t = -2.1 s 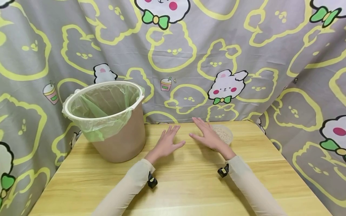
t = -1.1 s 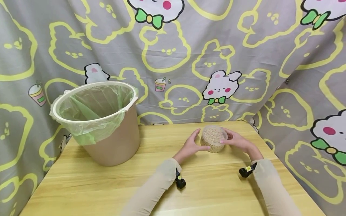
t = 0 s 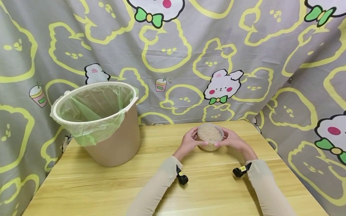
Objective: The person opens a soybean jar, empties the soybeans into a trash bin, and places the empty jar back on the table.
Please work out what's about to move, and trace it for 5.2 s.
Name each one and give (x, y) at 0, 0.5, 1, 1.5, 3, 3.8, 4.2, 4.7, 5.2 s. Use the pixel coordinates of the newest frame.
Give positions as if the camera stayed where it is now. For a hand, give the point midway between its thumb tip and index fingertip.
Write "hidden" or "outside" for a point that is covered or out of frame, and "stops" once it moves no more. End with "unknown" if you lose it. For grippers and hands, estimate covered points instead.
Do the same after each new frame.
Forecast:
clear plastic jar: (210, 138) (193, 122) (175, 113) (172, 113) (171, 112) (171, 112) (174, 112) (184, 107) (195, 102)
round translucent lid: (210, 133) (193, 117) (175, 108) (172, 109) (170, 110) (167, 106) (163, 104) (157, 102) (159, 104)
soybeans: (210, 137) (193, 122) (175, 112) (172, 111) (171, 111) (171, 111) (173, 110) (184, 104) (195, 99)
left hand: (204, 134) (187, 119) (170, 107) (168, 109) (168, 109) (162, 105) (156, 104) stops
right hand: (216, 136) (199, 120) (181, 110) (177, 111) (174, 114) (173, 114) (175, 112) (185, 107) (198, 102)

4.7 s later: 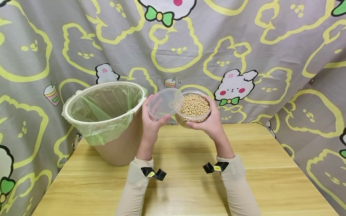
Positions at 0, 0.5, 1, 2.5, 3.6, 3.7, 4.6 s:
clear plastic jar: (193, 109) (205, 104) (206, 104) (202, 105) stops
round translucent lid: (165, 104) (167, 105) (173, 114) (173, 135) (173, 140) stops
soybeans: (194, 107) (205, 102) (206, 102) (202, 103) stops
left hand: (160, 104) (162, 105) (169, 114) (172, 133) (170, 139) (170, 140) (170, 119)
right hand: (195, 109) (208, 104) (210, 104) (204, 105) stops

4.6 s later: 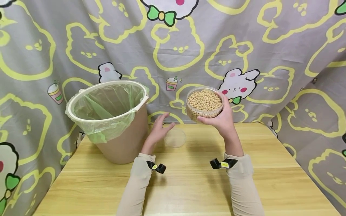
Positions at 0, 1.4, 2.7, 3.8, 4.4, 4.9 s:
clear plastic jar: (204, 104) (198, 103) (159, 88) (151, 86) stops
soybeans: (204, 102) (198, 100) (157, 88) (148, 90) (145, 91) (146, 91)
left hand: (172, 118) (127, 112) (132, 111) stops
right hand: (207, 105) (200, 102) (158, 86) (154, 83) (152, 81) (151, 82)

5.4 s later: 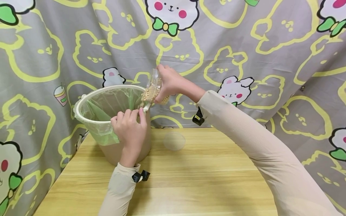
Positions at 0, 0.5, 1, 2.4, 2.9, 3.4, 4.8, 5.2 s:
clear plastic jar: (153, 88) (151, 87) (150, 87) (147, 87) (146, 87) (144, 88) (137, 91) (134, 93)
soybeans: (150, 94) (149, 95) (148, 94) (145, 96) (143, 99) (142, 99) hidden hidden
right hand: (155, 86) (153, 84) (151, 84) (148, 84) (147, 84) (145, 86) (138, 82) (132, 86)

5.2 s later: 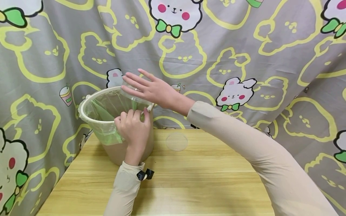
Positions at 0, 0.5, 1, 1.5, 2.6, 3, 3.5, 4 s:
clear plastic jar: (138, 94) (138, 96) (136, 89) (138, 89) (180, 97) (202, 110) (211, 123) (213, 136)
left hand: (142, 109) (142, 109) (142, 110) (142, 110) (148, 109) (150, 108) (162, 109) (171, 120)
right hand: (135, 86) (134, 88) (135, 81) (137, 82) (183, 98) (206, 111) (213, 124) (216, 133)

